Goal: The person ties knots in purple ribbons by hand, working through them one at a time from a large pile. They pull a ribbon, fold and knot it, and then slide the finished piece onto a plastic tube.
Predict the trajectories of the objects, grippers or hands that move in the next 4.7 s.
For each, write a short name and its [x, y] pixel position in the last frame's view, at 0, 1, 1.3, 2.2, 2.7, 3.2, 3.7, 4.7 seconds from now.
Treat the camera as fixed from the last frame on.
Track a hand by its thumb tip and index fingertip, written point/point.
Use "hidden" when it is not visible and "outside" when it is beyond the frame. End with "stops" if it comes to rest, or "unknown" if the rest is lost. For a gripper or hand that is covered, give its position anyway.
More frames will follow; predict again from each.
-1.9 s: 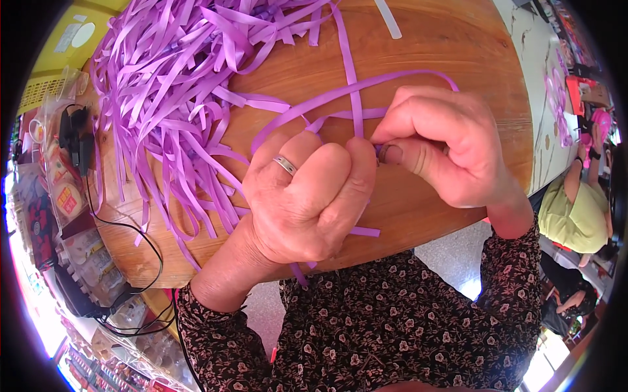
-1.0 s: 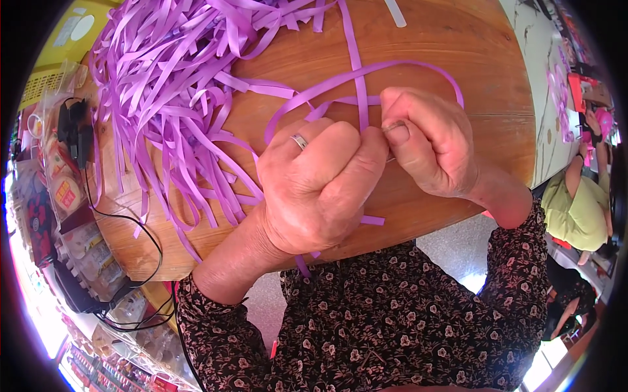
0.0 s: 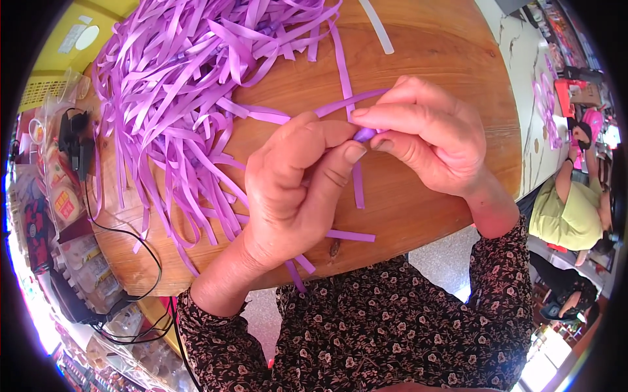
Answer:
purple ribbon with bead: [365, 133] [484, 58] [492, 89] [525, 89] stops
purple ribbon with bead: [263, 113] [263, 113] [263, 113] [279, 124] [358, 117] [348, 59] [360, 64] [348, 81]
left hand: [351, 147]/[353, 137] [304, 138]/[283, 88] [306, 125]/[300, 90] [237, 87]/[232, 56] [306, 88]/[323, 74] [337, 82]/[340, 30] [261, 67]/[257, 32] [323, 88]/[328, 86]
right hand: [376, 146]/[362, 115] [526, 62]/[517, 48] [564, 81]/[567, 74] [317, 142]/[312, 124] [360, 69]/[340, 57] [369, 91]/[365, 66] [384, 83]/[383, 77] [374, 99]/[365, 63]

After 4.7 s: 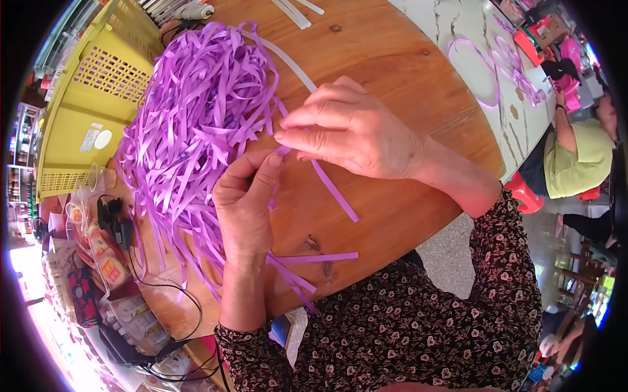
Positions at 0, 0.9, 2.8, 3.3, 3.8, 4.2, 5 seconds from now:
purple ribbon with bead: [282, 151] [291, 147] [301, 162] [303, 161] [299, 160] [308, 162] [307, 164]
left hand: [274, 158]/[278, 155] [287, 159]/[288, 151] [303, 165]/[299, 162] [304, 174]/[298, 162] [298, 175]/[293, 163] [310, 176]/[305, 160] [305, 172]/[301, 159]
right hand: [310, 153]/[286, 136] [311, 157]/[292, 149] [317, 161]/[314, 153] [317, 161]/[314, 157] [322, 159]/[311, 155] [324, 156]/[324, 154] [323, 166]/[312, 151]

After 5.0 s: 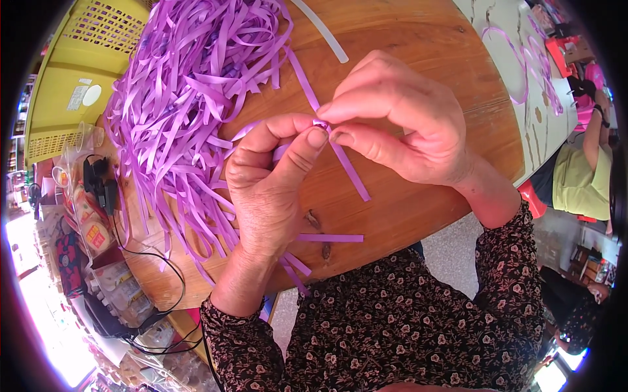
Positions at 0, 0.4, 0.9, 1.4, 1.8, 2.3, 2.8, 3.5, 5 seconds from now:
purple ribbon with bead: [320, 125] [324, 129] [325, 117] [320, 129] [321, 125] [295, 110] [249, 135] [281, 143] [290, 102]
left hand: [316, 137]/[313, 119] [320, 139]/[315, 122] [316, 135]/[316, 124] [310, 137]/[309, 136] [287, 136]/[283, 136] [281, 134]/[284, 131] [186, 134]/[200, 125] [180, 124]/[194, 108] [225, 114]/[213, 93]
right hand: [341, 131]/[331, 108] [343, 133]/[332, 112] [351, 116]/[333, 89] [356, 132]/[351, 116] [367, 107]/[363, 97] [320, 160]/[289, 118] [364, 133]/[354, 125] [384, 122]/[368, 113] [395, 87]/[384, 79]

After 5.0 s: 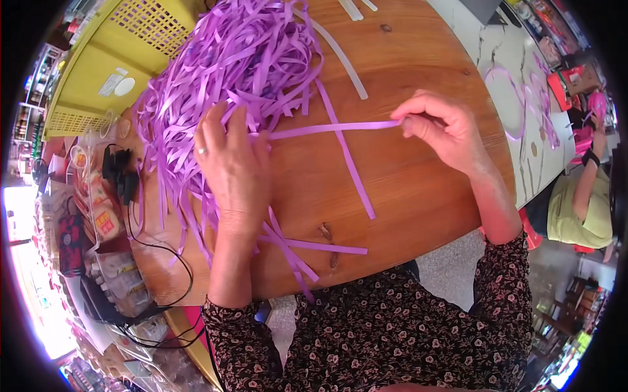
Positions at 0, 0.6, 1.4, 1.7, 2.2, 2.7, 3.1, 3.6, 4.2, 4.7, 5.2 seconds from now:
purple ribbon with bead: [319, 128] [371, 135] [364, 139] [376, 159] [364, 127] [361, 139] [360, 143] [365, 141] [361, 147] [366, 155] [365, 147]
left hand: [260, 130]/[253, 110] [354, 144]/[354, 139] [353, 141]/[351, 140] [364, 147]/[362, 144] [362, 148]/[362, 134] [362, 150]/[361, 142] [357, 146]/[356, 140] [357, 146]/[361, 138] [359, 148]/[362, 143] [369, 155]/[366, 152] [367, 153]/[362, 147]
right hand: [405, 124]/[396, 117] [398, 130]/[389, 112] [385, 146]/[381, 132] [387, 169]/[380, 158] [380, 145]/[366, 128] [371, 151]/[362, 128] [375, 146]/[368, 137] [377, 145]/[374, 139] [379, 150]/[368, 138] [381, 157]/[382, 137] [379, 150]/[380, 145]

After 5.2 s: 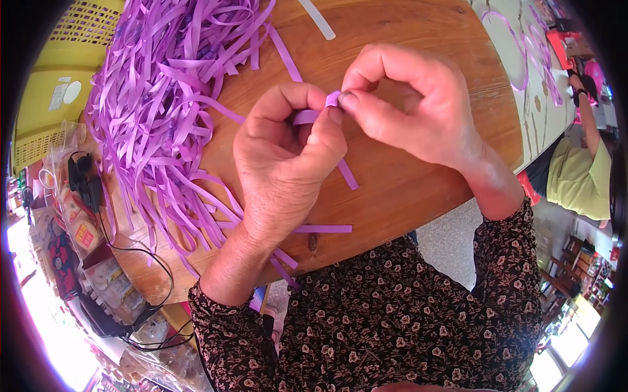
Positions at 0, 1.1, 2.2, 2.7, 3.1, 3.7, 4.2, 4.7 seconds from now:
purple ribbon with bead: [333, 100] [333, 95] [330, 88] [329, 93] [341, 100] [355, 89] [346, 101] [346, 91]
left hand: [336, 108]/[328, 101] [324, 101]/[327, 97] [320, 103]/[325, 88] [319, 108]/[323, 91] [337, 114]/[335, 97] [334, 112]/[335, 98] [325, 108]/[325, 104] [325, 97]/[322, 83]
right hand: [353, 103]/[352, 96] [351, 95]/[345, 93] [351, 88]/[347, 72] [353, 100]/[345, 89] [364, 101]/[359, 98] [381, 82]/[371, 69] [382, 113]/[363, 84] [383, 135]/[372, 123]

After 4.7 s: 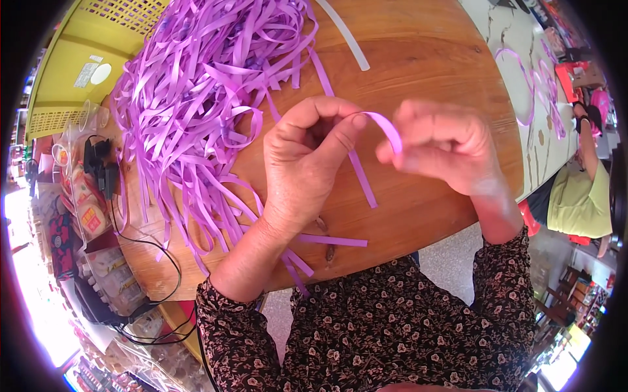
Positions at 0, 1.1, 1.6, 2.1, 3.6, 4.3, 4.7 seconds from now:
purple ribbon with bead: [381, 122] [383, 124] [389, 120] [368, 100] [363, 130] [362, 121] [360, 117]
left hand: [360, 124]/[359, 112] [364, 134]/[363, 128] [362, 128]/[360, 112] [366, 128]/[366, 111] [367, 133]/[363, 133] [358, 132]/[354, 121] [350, 130]/[353, 117]
right hand: [408, 162]/[402, 152] [404, 130]/[401, 109] [434, 132]/[414, 140] [384, 123]/[368, 97] [384, 137]/[378, 103] [380, 112]/[365, 116] [379, 117]/[375, 98]

